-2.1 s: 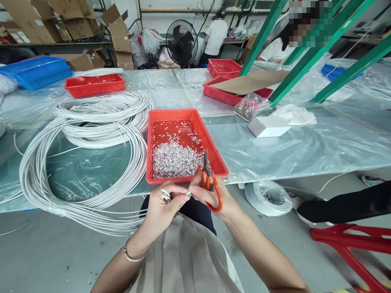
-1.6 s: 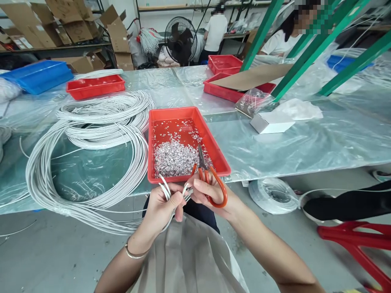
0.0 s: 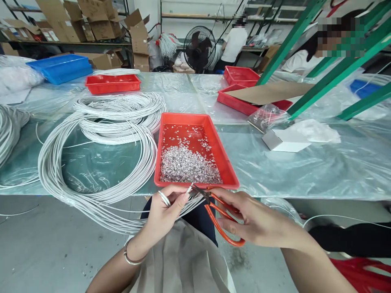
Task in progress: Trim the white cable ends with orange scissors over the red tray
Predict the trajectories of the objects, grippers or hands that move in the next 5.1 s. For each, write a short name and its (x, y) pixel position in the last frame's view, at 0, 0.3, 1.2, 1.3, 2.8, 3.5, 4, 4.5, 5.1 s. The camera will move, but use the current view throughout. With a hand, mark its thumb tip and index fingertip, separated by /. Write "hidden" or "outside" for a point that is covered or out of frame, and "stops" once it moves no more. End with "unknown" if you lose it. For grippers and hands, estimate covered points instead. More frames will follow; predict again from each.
left hand: (188, 193)/(190, 195) (191, 197)/(189, 201) (198, 205)/(202, 213) (196, 202)/(198, 206) (195, 214)/(192, 215) (194, 208)/(186, 210) (189, 217)/(184, 231) (187, 203)/(189, 207) (195, 208)/(192, 218)
right hand: (218, 218)/(205, 198) (222, 215)/(206, 202) (205, 196)/(203, 208) (204, 199)/(204, 204) (220, 199)/(219, 174) (216, 228)/(203, 215) (212, 229)/(202, 216) (195, 202)/(196, 208) (196, 203)/(199, 213)

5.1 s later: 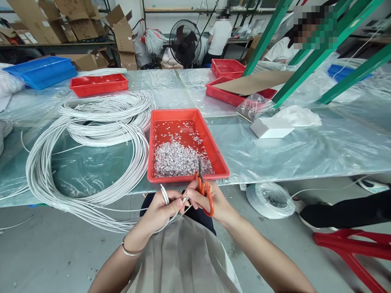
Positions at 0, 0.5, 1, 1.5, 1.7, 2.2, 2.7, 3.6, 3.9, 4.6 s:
left hand: (186, 199)/(184, 210) (186, 197)/(185, 201) (190, 199)/(187, 204) (198, 210)/(199, 213) (183, 197)/(188, 195) (159, 201)/(161, 205) (36, 203)/(41, 214) (182, 202)/(181, 203) (183, 205)/(183, 208) (184, 208)/(184, 210)
right hand: (185, 194)/(189, 203) (183, 203)/(184, 200) (184, 203)/(183, 204) (188, 163)/(194, 173) (196, 152)/(194, 148) (237, 152)/(235, 150) (169, 249)/(156, 222) (238, 172)/(231, 159) (217, 240)/(200, 206) (219, 231)/(199, 211)

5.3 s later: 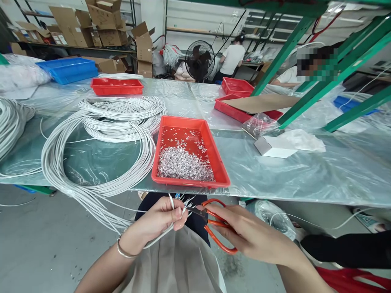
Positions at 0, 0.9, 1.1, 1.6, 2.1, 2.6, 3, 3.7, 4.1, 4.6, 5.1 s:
left hand: (184, 209)/(176, 226) (190, 199)/(189, 205) (191, 207)/(184, 221) (188, 198)/(185, 203) (185, 181)/(184, 187) (185, 167)/(184, 176) (189, 180)/(189, 183) (174, 186)/(181, 174) (184, 193)/(175, 196) (187, 199)/(180, 200) (182, 201)/(178, 214)
right hand: (217, 224)/(207, 222) (193, 192)/(201, 207) (191, 204)/(192, 207) (187, 196)/(188, 196) (184, 180)/(180, 178) (183, 168)/(181, 171) (191, 152)/(197, 159) (207, 203)/(206, 178) (203, 222)/(197, 208) (205, 223)/(201, 213) (208, 215)/(199, 212)

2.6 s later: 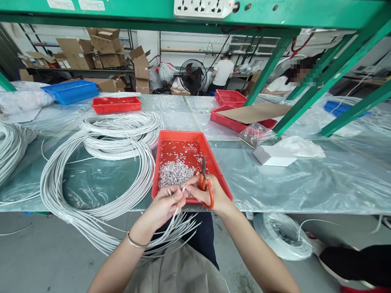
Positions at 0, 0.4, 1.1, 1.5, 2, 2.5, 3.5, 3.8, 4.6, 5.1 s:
left hand: (185, 188)/(185, 197) (191, 201)/(191, 203) (175, 209)/(182, 195) (186, 218)/(177, 220) (189, 223)/(182, 224) (184, 228)/(181, 241) (192, 219)/(188, 223) (197, 235)/(190, 239) (135, 195)/(128, 186) (124, 182)/(120, 192)
right hand: (183, 190)/(182, 192) (190, 170)/(198, 177) (211, 227)/(207, 198) (208, 250)/(201, 233) (211, 251)/(205, 238) (213, 241)/(203, 237) (190, 221)/(191, 218) (194, 218)/(193, 224) (204, 181)/(203, 177) (205, 183)/(204, 179)

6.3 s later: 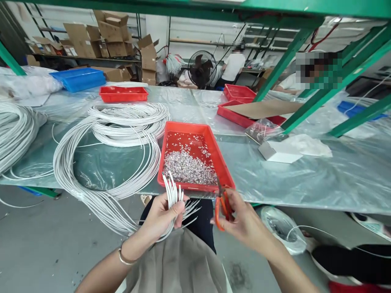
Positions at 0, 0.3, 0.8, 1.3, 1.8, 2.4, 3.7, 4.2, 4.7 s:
left hand: (185, 202)/(186, 202) (192, 207)/(191, 208) (193, 208)/(190, 213) (192, 207)/(189, 211) (197, 207)/(194, 209) (196, 204)/(199, 205) (198, 190)/(198, 192) (192, 194)/(191, 203) (194, 193)/(190, 199)
right hand: (216, 215)/(215, 197) (222, 251)/(210, 227) (214, 237)/(209, 227) (217, 232)/(206, 220) (207, 209)/(207, 207) (199, 203)/(203, 205) (202, 177)/(206, 178) unknown

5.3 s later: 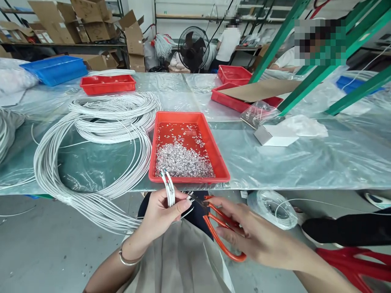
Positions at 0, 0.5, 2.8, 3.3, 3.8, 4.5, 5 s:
left hand: (190, 201)/(187, 202) (186, 209)/(184, 217) (172, 188)/(176, 192) (172, 187)/(176, 193) (181, 192)/(177, 195) (189, 200)/(183, 202) (188, 208)/(188, 214)
right hand: (218, 229)/(204, 206) (219, 220)/(208, 215) unknown

